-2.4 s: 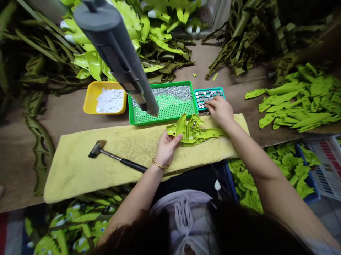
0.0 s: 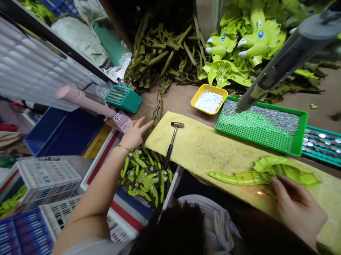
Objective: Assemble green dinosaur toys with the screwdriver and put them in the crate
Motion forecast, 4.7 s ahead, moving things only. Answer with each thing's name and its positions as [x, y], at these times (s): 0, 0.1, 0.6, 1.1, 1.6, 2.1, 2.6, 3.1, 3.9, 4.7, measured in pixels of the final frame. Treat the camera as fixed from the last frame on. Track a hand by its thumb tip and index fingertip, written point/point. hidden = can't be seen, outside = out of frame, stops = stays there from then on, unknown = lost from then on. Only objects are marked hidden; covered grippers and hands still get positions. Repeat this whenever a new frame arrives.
lime green dinosaur shell half with battery compartment: [273, 172] [273, 172] [273, 172] [280, 174] [288, 174] [280, 167] [272, 166] [268, 167] [265, 167] [284, 170]
long dark olive lattice blade: [158, 112] [158, 112] [140, 100] [205, 152] [207, 149] [213, 148] [212, 149] [212, 147] [227, 154] [223, 149]
left hand: [145, 130]/[152, 122] [145, 135]/[156, 127] [160, 131]/[153, 133] [260, 161]/[262, 153] [262, 166]/[266, 162] [257, 167]/[262, 158] [263, 172]/[262, 161] [257, 171]/[260, 161] [212, 145]/[204, 152] [272, 180]/[272, 178]
right hand: [274, 177]/[277, 173] [273, 176]/[279, 173] [273, 178]/[274, 177] [284, 189]/[284, 183] [275, 186]/[275, 180] [275, 179]/[273, 170] [271, 173]/[268, 163] [266, 171]/[266, 163] [270, 178]/[269, 168] [267, 184]/[274, 173]

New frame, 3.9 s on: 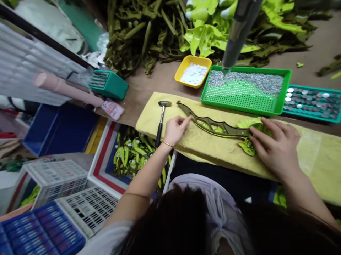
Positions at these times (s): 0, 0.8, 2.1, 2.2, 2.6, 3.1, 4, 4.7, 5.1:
lime green dinosaur shell half with battery compartment: [247, 130] [262, 128] [257, 128] [257, 127] [258, 127] [259, 132] [260, 132] [256, 130] [251, 127]
long dark olive lattice blade: [213, 125] [207, 119] [205, 119] [205, 118] [203, 119] [204, 120] [205, 119] [202, 117] [199, 113]
left hand: [195, 116]/[189, 125] [251, 138]/[252, 137] [245, 141]/[246, 139] [245, 141]/[246, 139] [244, 147]/[247, 142] [247, 151]/[248, 143] [256, 140]/[246, 142] [251, 137]/[242, 138] [239, 141]/[243, 136]
right hand: [251, 139]/[251, 130] [248, 144]/[253, 132] [252, 142]/[252, 142] [252, 142]/[252, 143] [251, 143]/[251, 142] [259, 151]/[259, 151] [257, 152]/[254, 153] [249, 146]/[247, 148] [290, 61]/[290, 64]

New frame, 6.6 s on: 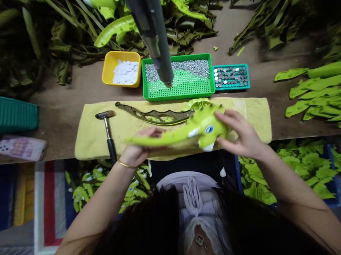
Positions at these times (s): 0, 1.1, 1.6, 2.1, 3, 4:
long dark olive lattice blade: [152, 115] [152, 115] [128, 95] [123, 106] [117, 112] [139, 115]
lime green dinosaur shell half with blue eye: [202, 130] [193, 115] [194, 109] [193, 110] [205, 112] [199, 122]
left hand: [162, 133]/[164, 134] [156, 127]/[160, 127] [160, 107]/[157, 111] [176, 120]/[184, 113] [149, 128]/[161, 123] [210, 130]/[205, 110]
right hand: [216, 140]/[211, 115] [208, 124]/[204, 102] [221, 106]/[218, 109] [229, 104]/[225, 104] [233, 78]/[238, 55] unknown

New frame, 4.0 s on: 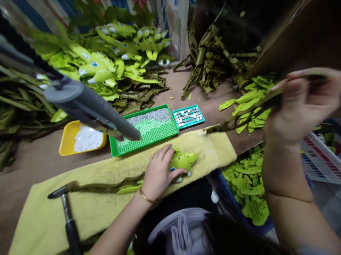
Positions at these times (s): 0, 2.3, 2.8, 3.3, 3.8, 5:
long dark olive lattice blade: [107, 187] [63, 184] [75, 193] [60, 216] [82, 204] [117, 185]
lime green dinosaur shell half with blue eye: [173, 164] [159, 152] [159, 158] [152, 161] [167, 160] [157, 164]
dark olive lattice blade with handle socket: [264, 105] [213, 99] [204, 96] [190, 97] [223, 117] [201, 126]
left hand: [185, 168]/[175, 152] [164, 159]/[165, 145] [174, 155]/[172, 141] [172, 151]/[169, 138] [181, 171]/[175, 144] [193, 149]/[187, 142]
right hand: [312, 68]/[299, 63] [214, 91]/[214, 91] [177, 144]/[185, 131] [175, 143]/[181, 129] [172, 163]/[175, 153] [224, 106]/[228, 97]

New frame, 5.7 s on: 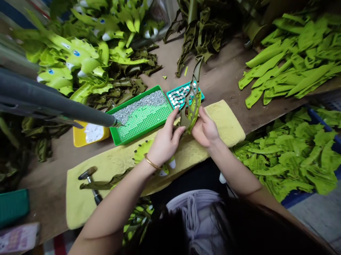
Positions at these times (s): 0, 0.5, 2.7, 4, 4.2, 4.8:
long dark olive lattice blade: [108, 184] [100, 181] [91, 175] [82, 180] [88, 181] [82, 183]
lime green dinosaur shell half with blue eye: [146, 152] [140, 152] [134, 158] [127, 164] [128, 162] [130, 162]
dark olive lattice blade with handle socket: [192, 96] [191, 97] [193, 118] [198, 120] [196, 117] [184, 121]
small lime green curved cover strip: [194, 112] [192, 114] [180, 145] hidden hidden hidden
left hand: [184, 128]/[178, 109] [181, 128]/[180, 110] [183, 135]/[181, 141] [210, 134]/[193, 134] [197, 139]/[185, 138] [182, 141]/[174, 144]
right hand: [198, 105]/[188, 105] [195, 108]/[186, 106] [183, 147]/[179, 138] [195, 133]/[207, 140] [195, 128]/[205, 137] [171, 142]/[179, 145]

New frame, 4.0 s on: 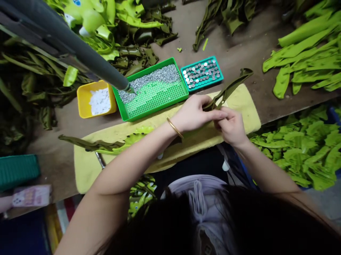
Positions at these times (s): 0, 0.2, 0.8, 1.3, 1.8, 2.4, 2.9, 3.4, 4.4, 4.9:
long dark olive lattice blade: [93, 145] [100, 147] [92, 151] [76, 143] [56, 140] [50, 141] [54, 141] [55, 140] [51, 141] [55, 144]
lime green dinosaur shell half with blue eye: [139, 137] [140, 135] [139, 137] [133, 142] [119, 140] [119, 141] [119, 141] [119, 140] [121, 141] [122, 139]
dark olive lattice blade with handle socket: [218, 99] [217, 95] [200, 100] [186, 116] [170, 119] [166, 119] [169, 117] [173, 115] [166, 119] [166, 120]
small lime green curved cover strip: hidden [205, 114] [197, 112] [189, 122] [173, 125] [168, 125] [172, 123] [174, 122] [169, 124] [166, 127]
gray electric screwdriver: [64, 44] [64, 44] [64, 44] [64, 44] [91, 44] [117, 43] [160, 82] [194, 97] [126, 34] [137, 127]
left hand: [231, 115]/[210, 114] [215, 120]/[200, 119] [194, 123]/[185, 125] [175, 139]/[171, 127] [161, 136]/[157, 124] [158, 135]/[157, 126] [159, 135]/[157, 126] stops
right hand: [214, 112]/[223, 123] [217, 106]/[221, 120] [186, 121]/[192, 126] [142, 61]/[145, 66] unknown

